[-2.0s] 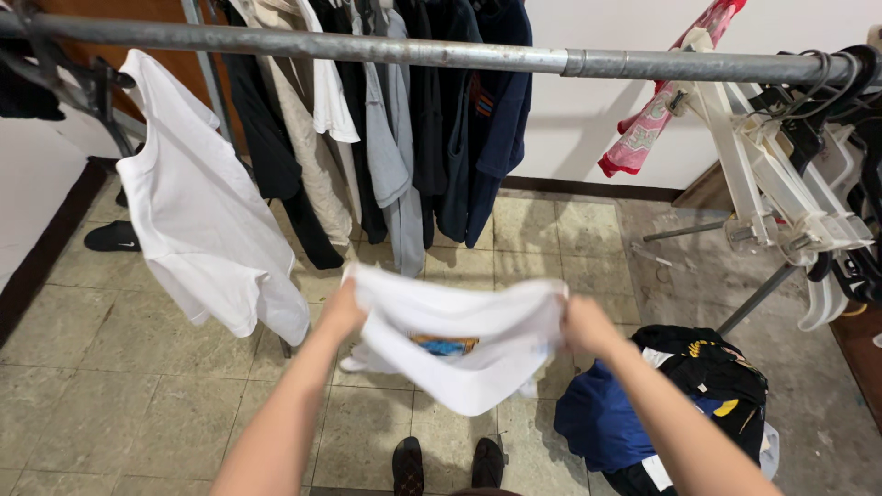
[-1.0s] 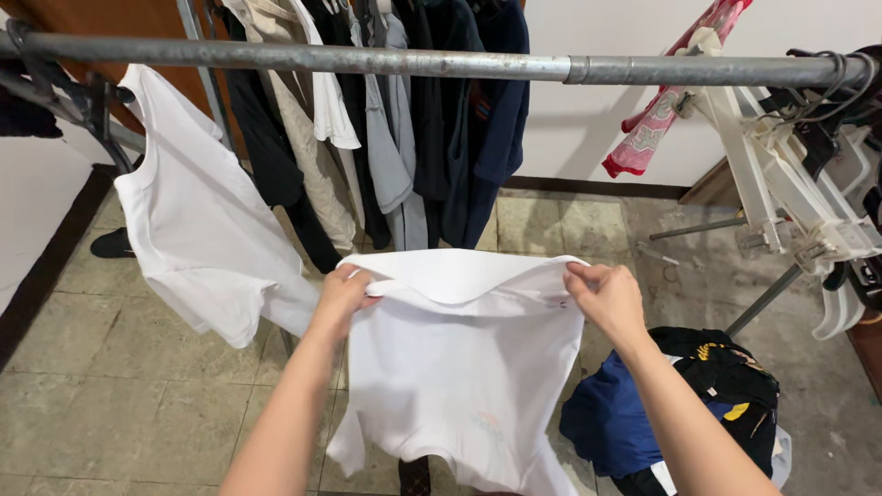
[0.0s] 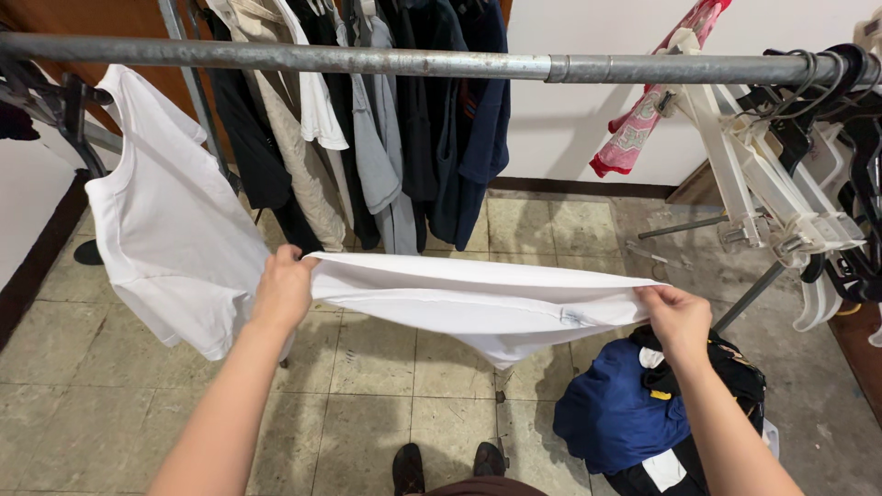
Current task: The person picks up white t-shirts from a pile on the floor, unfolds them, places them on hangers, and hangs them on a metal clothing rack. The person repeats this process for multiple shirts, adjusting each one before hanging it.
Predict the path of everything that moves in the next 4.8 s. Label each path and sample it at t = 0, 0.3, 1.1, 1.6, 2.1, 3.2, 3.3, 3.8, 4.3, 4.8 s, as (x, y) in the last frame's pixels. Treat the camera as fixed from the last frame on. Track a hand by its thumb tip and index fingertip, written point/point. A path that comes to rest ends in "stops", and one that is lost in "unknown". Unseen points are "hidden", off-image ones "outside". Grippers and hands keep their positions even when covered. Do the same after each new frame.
white t-shirt with graphic print: (475, 303) (468, 316) (427, 242) (437, 311) (445, 346) (444, 333) (448, 340) (475, 274) (449, 307) (462, 350)
left hand: (307, 276)/(317, 260) (286, 306)/(310, 285) (289, 176)/(254, 126) (294, 341)/(289, 306) (303, 263)/(291, 244) (309, 312)/(314, 302) (329, 266)/(334, 263) (489, 328)/(427, 239) (420, 264)/(432, 260) (469, 327)/(419, 273)
right hand: (642, 284)/(642, 285) (634, 329)/(632, 304) (602, 183)/(585, 140) (588, 311)/(575, 306) (590, 270)/(580, 259) (591, 294)/(574, 282) (577, 262)/(564, 249) (523, 213)/(514, 206) (455, 343)/(478, 258) (498, 272)/(481, 264)

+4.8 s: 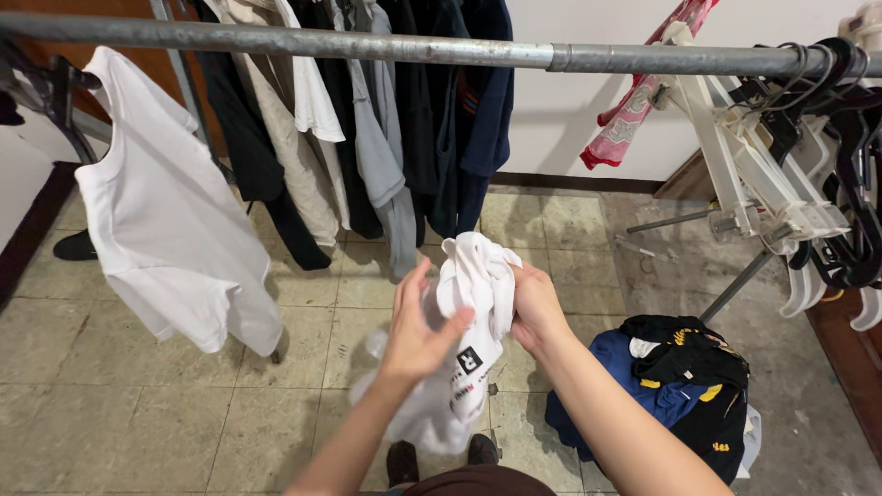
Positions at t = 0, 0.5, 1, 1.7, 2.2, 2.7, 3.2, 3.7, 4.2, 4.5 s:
white t-shirt with graphic print: (462, 338) (482, 285) (445, 314) (465, 336) (460, 236) (347, 373) (413, 357) (526, 324) (581, 317) (588, 325)
left hand: (470, 314)/(421, 262) (420, 271)/(426, 255) (488, 263)/(489, 255) (390, 301)/(398, 293) (368, 165)/(387, 146) (351, 307)/(375, 301) (413, 254)/(442, 248) (500, 258)/(524, 242) (581, 247)/(599, 233) (573, 255)/(588, 239)
right hand: (499, 262)/(481, 254) (560, 239)/(539, 228) (492, 282)/(497, 249) (535, 292)/(528, 274) (578, 178)/(561, 150) (510, 310)/(501, 305) (453, 284)/(454, 273) (691, 251)/(681, 236) (830, 165)/(869, 145) (814, 146)/(822, 150)

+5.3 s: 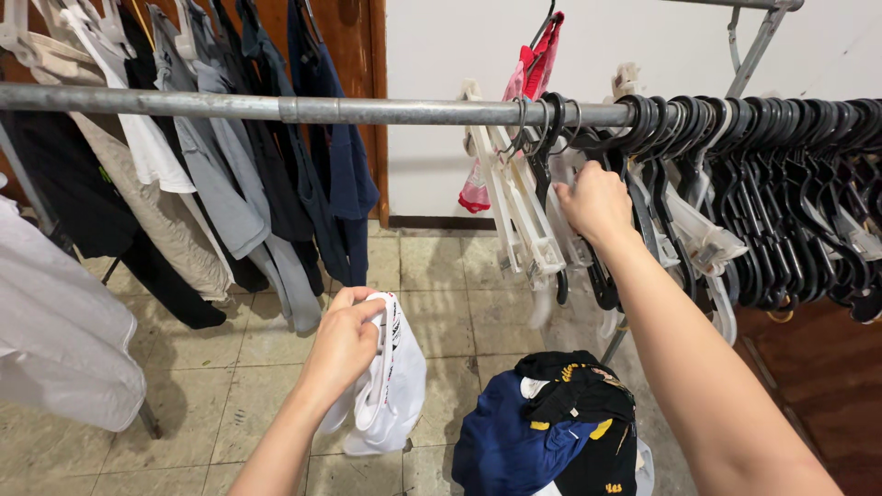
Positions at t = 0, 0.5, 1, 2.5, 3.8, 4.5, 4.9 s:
white t-shirt with graphic print: (386, 379) (369, 406) (373, 374) (121, 385) (105, 322) (117, 329) (204, 302)
clear plastic hanger with metal hook: (568, 193) (585, 231) (586, 345) (128, 376) (70, 341) (94, 348) (93, 339)
left hand: (364, 323)/(384, 303) (355, 330)/(370, 313) (342, 312)/(358, 290) (97, 332)/(152, 299) (149, 322)/(122, 287) (129, 345)/(142, 309) (182, 384)/(175, 353)
right hand: (555, 187)/(583, 187) (579, 192)/(595, 199) (594, 333)/(607, 337) (199, 391)/(205, 387) (187, 347)/(193, 362) (197, 340)/(198, 333) (221, 315)/(226, 285)

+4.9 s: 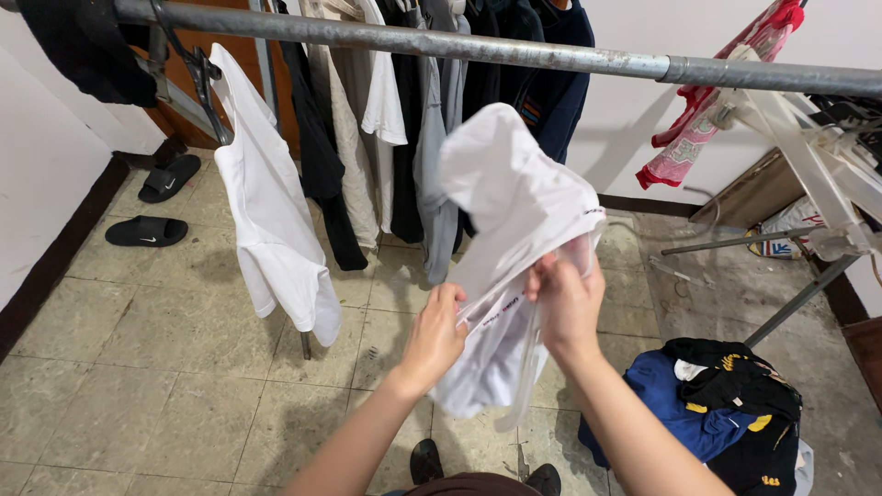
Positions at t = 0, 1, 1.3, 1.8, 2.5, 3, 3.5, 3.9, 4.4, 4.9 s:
white t-shirt with graphic print: (507, 248) (533, 287) (540, 288) (549, 288) (539, 296) (533, 286) (517, 288) (532, 347) (566, 338) (558, 320)
clear plastic hanger with metal hook: (551, 269) (582, 245) (585, 245) (594, 244) (580, 238) (569, 232) (552, 235) (548, 275) (624, 287) (631, 276)
left hand: (461, 319)/(460, 291) (505, 347)/(511, 324) (531, 356)/(530, 339) (517, 356)/(526, 330) (527, 383)/(522, 368) (521, 385)/(513, 379) (522, 333)/(516, 331) (525, 321)/(520, 288) (441, 310)/(439, 259) (443, 294)/(449, 279)
right hand: (548, 262)/(548, 235) (594, 214)/(579, 221) (603, 208)/(599, 218) (610, 212)/(607, 217) (589, 214)/(590, 218) (573, 206)/(575, 213) (538, 225)/(541, 218) (540, 281)/(536, 271) (614, 297)/(610, 295) (624, 286)/(616, 294)

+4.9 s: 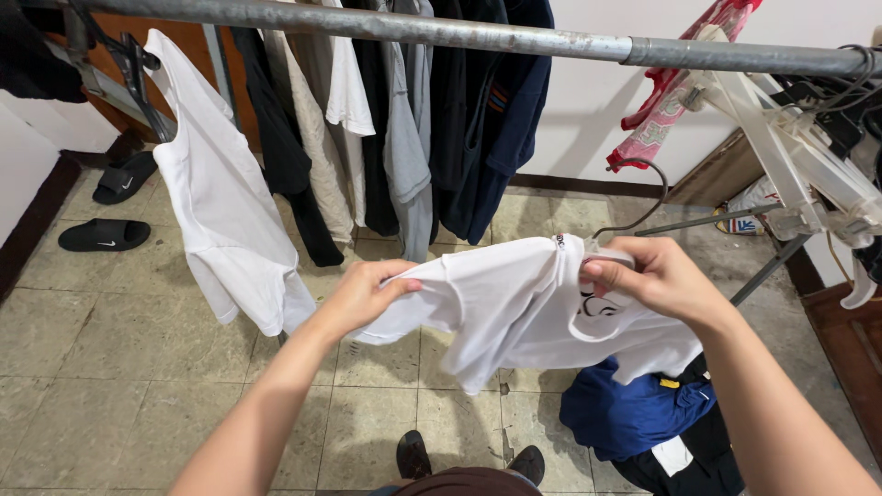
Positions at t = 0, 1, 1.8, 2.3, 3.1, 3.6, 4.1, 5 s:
white t-shirt with graphic print: (531, 306) (521, 318) (467, 295) (441, 292) (443, 281) (412, 276) (412, 271) (561, 294)
clear plastic hanger with metal hook: (599, 259) (552, 254) (495, 210) (442, 204) (424, 176) (367, 158) (417, 187) (559, 204)
left hand: (416, 285)/(422, 270) (454, 265)/(459, 249) (400, 219)/(402, 218) (351, 223)/(346, 212) (334, 200)/(328, 195) (284, 186)/(279, 181) (331, 201)/(331, 195) (587, 284)/(578, 258)
right hand: (592, 269)/(586, 277) (568, 259)/(569, 269) (585, 246)/(593, 191) (587, 269)/(586, 244) (606, 266)/(615, 242) (631, 263)/(634, 263) (622, 308)/(629, 282) (566, 204)/(557, 220)

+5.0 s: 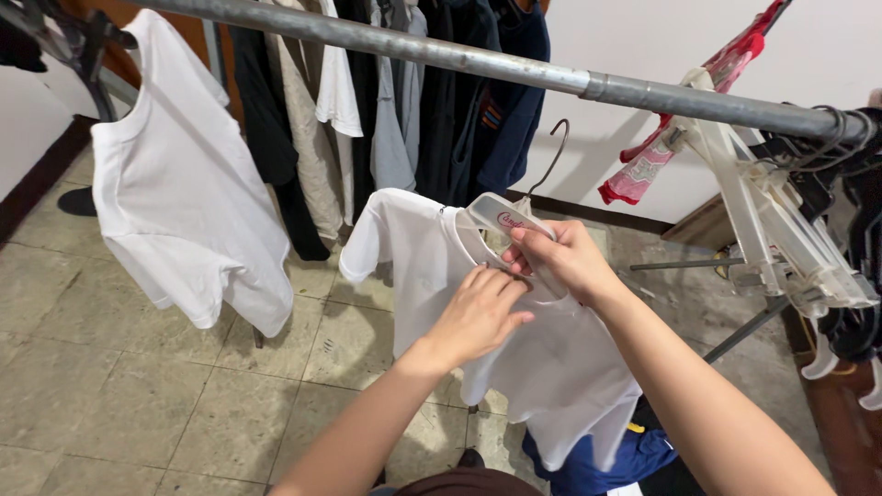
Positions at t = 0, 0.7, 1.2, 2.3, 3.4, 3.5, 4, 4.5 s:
white t-shirt with graphic print: (503, 324) (490, 301) (517, 304) (492, 342) (524, 334) (525, 327) (513, 303) (504, 321)
clear plastic hanger with metal hook: (514, 231) (535, 250) (575, 254) (539, 276) (559, 282) (574, 283) (602, 285) (539, 249)
left hand: (529, 317)/(524, 289) (562, 388)/(550, 382) (380, 249)/(362, 210) (561, 232)/(551, 216) (498, 271)/(490, 256) (488, 266)/(474, 252) (395, 189)/(396, 174) (560, 349)/(549, 323)
right hand: (520, 232)/(512, 247) (531, 260)/(534, 267) (584, 271)/(576, 269) (531, 286)/(526, 280) (557, 295)/(554, 296) (572, 291)/(569, 295) (609, 305)/(603, 309) (541, 260)/(534, 252)

